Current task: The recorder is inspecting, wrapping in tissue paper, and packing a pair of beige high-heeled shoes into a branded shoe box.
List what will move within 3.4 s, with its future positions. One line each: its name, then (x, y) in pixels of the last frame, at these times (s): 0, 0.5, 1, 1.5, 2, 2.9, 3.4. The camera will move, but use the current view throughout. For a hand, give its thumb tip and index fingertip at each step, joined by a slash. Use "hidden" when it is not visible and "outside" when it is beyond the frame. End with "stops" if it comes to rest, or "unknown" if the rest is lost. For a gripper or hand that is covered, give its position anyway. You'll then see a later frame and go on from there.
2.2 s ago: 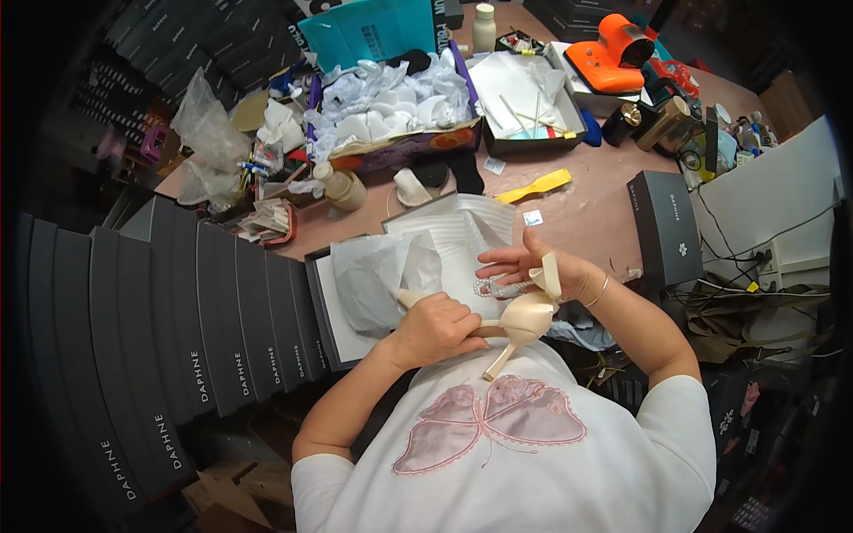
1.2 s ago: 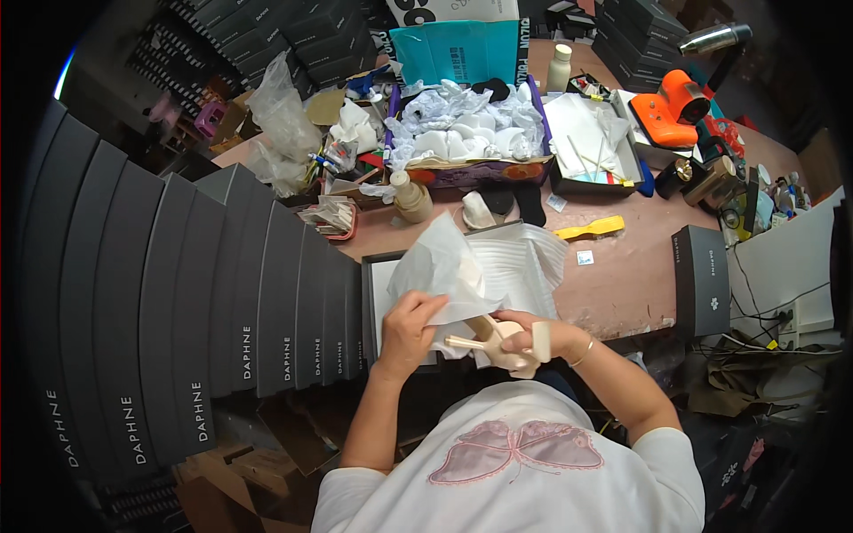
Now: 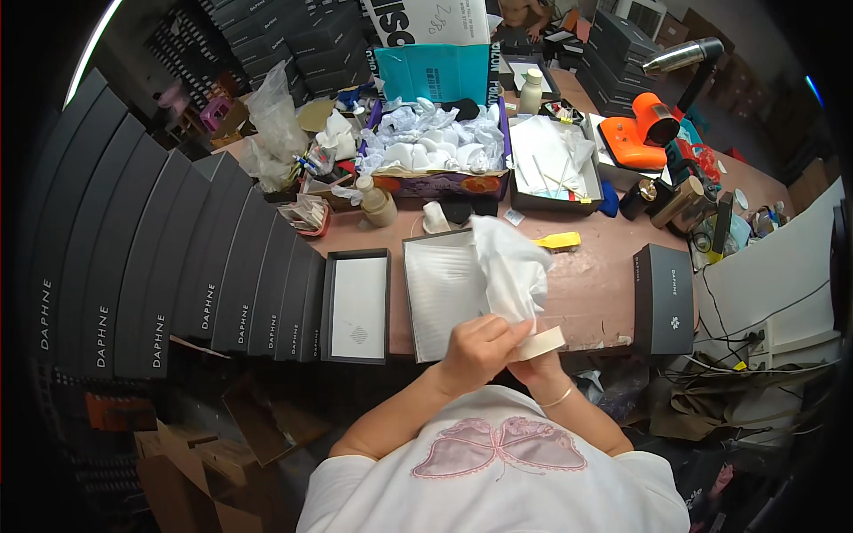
beige high-heeled shoe: (522, 304) (510, 319) (332, 305) (455, 288) (448, 292) (436, 272) hidden
white translucent shoe bag: (510, 270) (506, 310) (332, 298) (452, 277) (446, 283) (436, 266) hidden
dark grey DAPHNE box lid: (357, 306) (357, 306) (357, 306) (357, 306) (357, 306) (349, 294) (462, 275)
white ribbed foam sheet: (446, 290) (446, 290) (446, 290) (446, 290) (481, 269) (443, 303) (412, 282)
left hand: (510, 345)/(525, 322) (483, 389)/(489, 357) (322, 335)/(315, 305) (448, 284)/(436, 281) (466, 319)/(438, 294) (369, 338)/(364, 333) (430, 330)/(429, 314)
right hand: (527, 328)/(506, 314) (494, 320)/(494, 299) (428, 364)/(419, 340) (452, 315)/(467, 285) (494, 297)/(494, 295) (435, 332)/(424, 287) (494, 287)/(505, 265)

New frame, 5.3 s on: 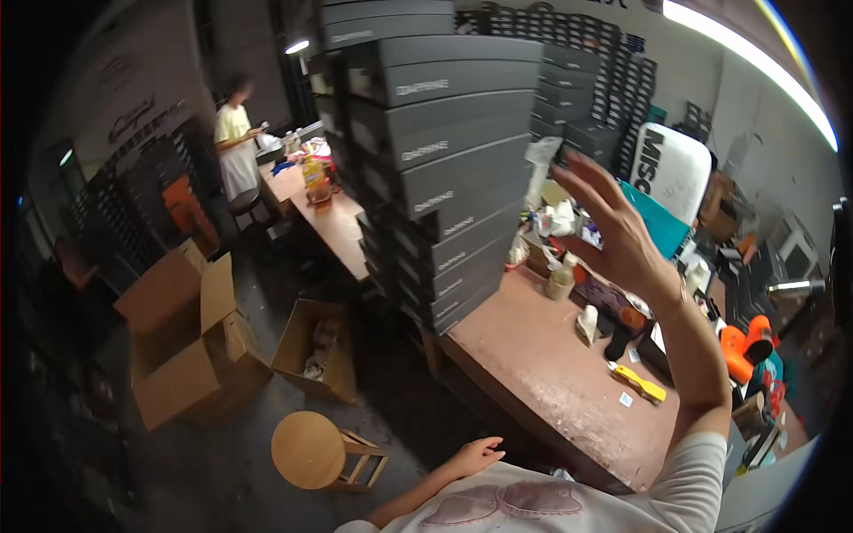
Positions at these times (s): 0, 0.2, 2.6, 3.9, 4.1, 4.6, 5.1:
dark grey shoe box base: (453, 96) (453, 96) (602, 368) (590, 365) stops
dark grey DAPHNE box lid: (456, 73) (397, 52) (524, 325) stops
bunch of small tags and sachets: hidden hidden (584, 378) (552, 384) (555, 383) (552, 381) (549, 367)
left hand: (505, 452)/(502, 437) (476, 451)/(471, 436) (560, 426)/(564, 415) (551, 380)/(555, 381) (551, 378)/(555, 382) (547, 379)/(553, 384) (540, 379)/(544, 377)
right hand: (575, 250)/(571, 197) (414, 112)/(369, 67) (595, 406)/(606, 399) (579, 380)/(588, 370) (602, 377)/(607, 370) (577, 398)/(585, 393) (536, 409)/(547, 416)

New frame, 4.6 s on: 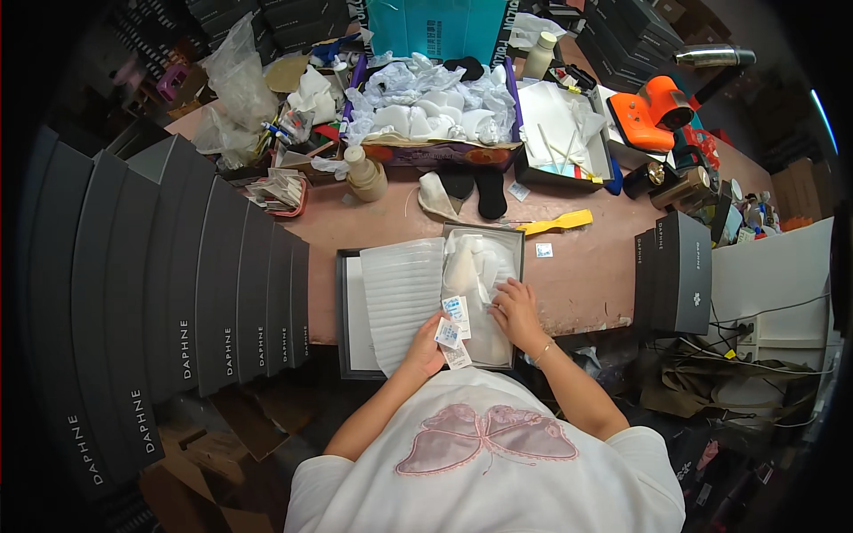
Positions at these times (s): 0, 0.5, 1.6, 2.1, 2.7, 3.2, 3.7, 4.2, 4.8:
dark grey shoe box base: (481, 297) (481, 297) (481, 297) (481, 297) (481, 297) (466, 286) (482, 288) stops
white ribbed foam sheet: (403, 301) (403, 301) (469, 294) (474, 299) (488, 298) (468, 291) (519, 263) stops
bunch of small tags and sachets: (453, 333) (437, 330) (444, 312) (449, 280) stops
beige high-heeled shoe: (473, 293) (469, 288) (596, 275) stops
white translucent shoe bag: (477, 298) (470, 291) (592, 277) stops
beige high-heeled shoe: hidden hidden hidden (494, 274) (494, 274) (494, 274) (465, 280) (519, 305) (570, 290)
white translucent shoe bag: hidden hidden hidden (495, 285) (495, 285) (495, 285) (469, 289) (497, 299) (482, 273)
left hand: (443, 312)/(454, 307) (437, 320)/(439, 308) (442, 307)/(435, 295) (450, 332)/(435, 303) (440, 292)/(435, 288) (435, 304)/(414, 286) (461, 315)/(459, 304) (449, 275)/(483, 278) (422, 271)/(449, 259)
right hand: (493, 307)/(497, 295) (458, 335)/(474, 330) (536, 292)/(534, 292) (528, 377)/(523, 378) (528, 283)/(543, 262) (506, 263)/(507, 257) (480, 275)/(477, 243) (486, 275)/(493, 271) (474, 336)/(482, 292)

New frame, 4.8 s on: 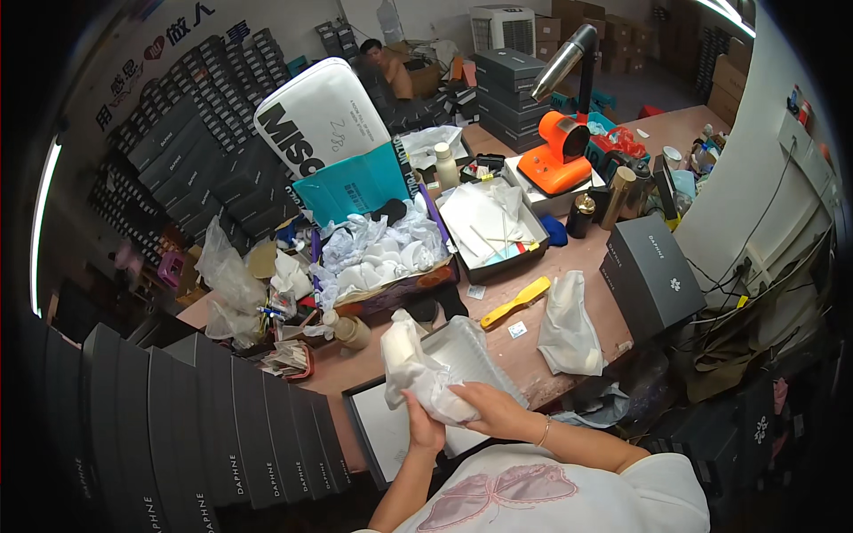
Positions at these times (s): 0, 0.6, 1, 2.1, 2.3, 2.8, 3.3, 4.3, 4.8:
beige high-heeled shoe: (420, 370) (446, 372) (536, 330) (424, 421) (420, 425) (413, 424) (412, 428) (496, 527) outside
white translucent shoe bag: (424, 376) (362, 294) (430, 369) stops
white tissue toe stuffing: hidden (496, 382) (523, 369) (465, 393) (455, 396) (459, 380) stops
white curved toe insert: hidden hidden hidden hidden (424, 419) (432, 417) (441, 415) (465, 389) (465, 389)
left hand: (403, 388)/(426, 372) (250, 283)/(280, 267) (463, 378)/(467, 373) (452, 436)/(429, 419) (437, 434)/(436, 423) (440, 435)/(426, 418) (422, 431)/(438, 421) (443, 448)/(453, 441) (459, 476)/(475, 464)
right hand: (464, 424)/(454, 388) (525, 400)/(495, 370) (544, 388)/(533, 367) (443, 417)/(441, 409) (462, 399)/(464, 392) (432, 428)/(430, 424) (455, 430)/(452, 425) (457, 488)/(459, 481) (486, 522)/(479, 492)

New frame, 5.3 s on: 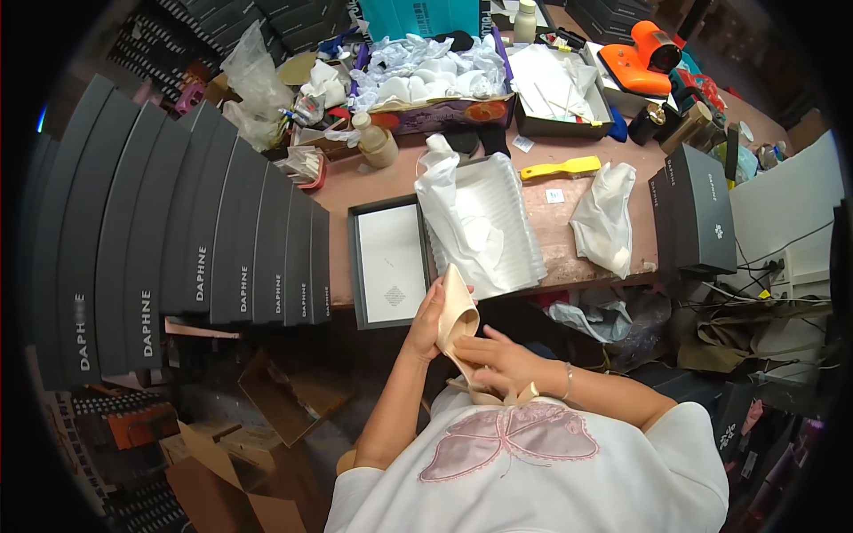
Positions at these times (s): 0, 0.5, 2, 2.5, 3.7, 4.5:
beige high-heeled shoe: (469, 344) (467, 304) (502, 275) (497, 276) (485, 289) (485, 286)
white curved toe insert: (488, 248) (488, 248) (488, 248) (488, 248) (473, 224) (470, 258)
left hand: (437, 284)/(457, 274) (428, 289)/(463, 277) (500, 264)/(494, 254) (493, 256)/(490, 251) (462, 268)/(485, 270) (457, 265)/(478, 259)
right hand: (477, 361)/(468, 347) (478, 243)/(472, 232) (536, 223)/(532, 187) (517, 280)/(504, 234) (471, 256)/(460, 232) (482, 271)/(473, 248)

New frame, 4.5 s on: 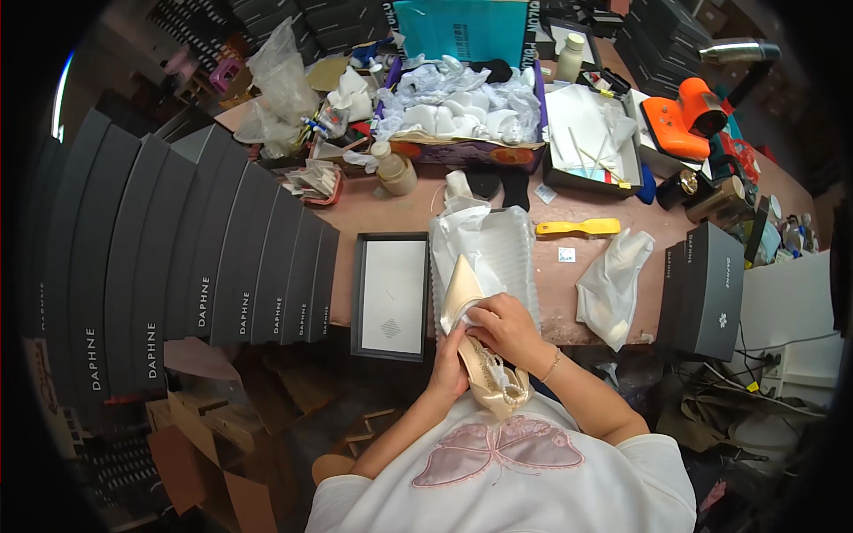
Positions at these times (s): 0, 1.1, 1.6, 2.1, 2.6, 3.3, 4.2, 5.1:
beige high-heeled shoe: (614, 286) (614, 286) (614, 286) (614, 286) (614, 286) (614, 286) (614, 286) (488, 279)
white translucent shoe bag: (612, 289) (612, 289) (612, 289) (612, 289) (612, 289) (612, 289) (612, 289) (474, 316)
beige high-heeled shoe: (477, 344) (481, 358) (479, 353) (476, 352) (463, 336) (519, 312) (480, 283) hidden
white curved toe insert: (468, 314) (502, 337) (496, 334) (491, 336) (475, 305) hidden (484, 261) hidden
left hand: (454, 320)/(476, 315) (487, 334)/(500, 340) (484, 330)/(495, 337) (480, 334)/(491, 335) (462, 311)/(484, 324) (439, 273)/(464, 269) (444, 273)/(450, 267) (427, 286)/(450, 275)
right hand: (476, 332)/(471, 311) (530, 308)/(532, 284) (531, 315)/(541, 281) (534, 317)/(544, 285) (551, 312)/(550, 292) (593, 303)/(563, 302) (542, 308)/(573, 270) (462, 323)/(460, 301)

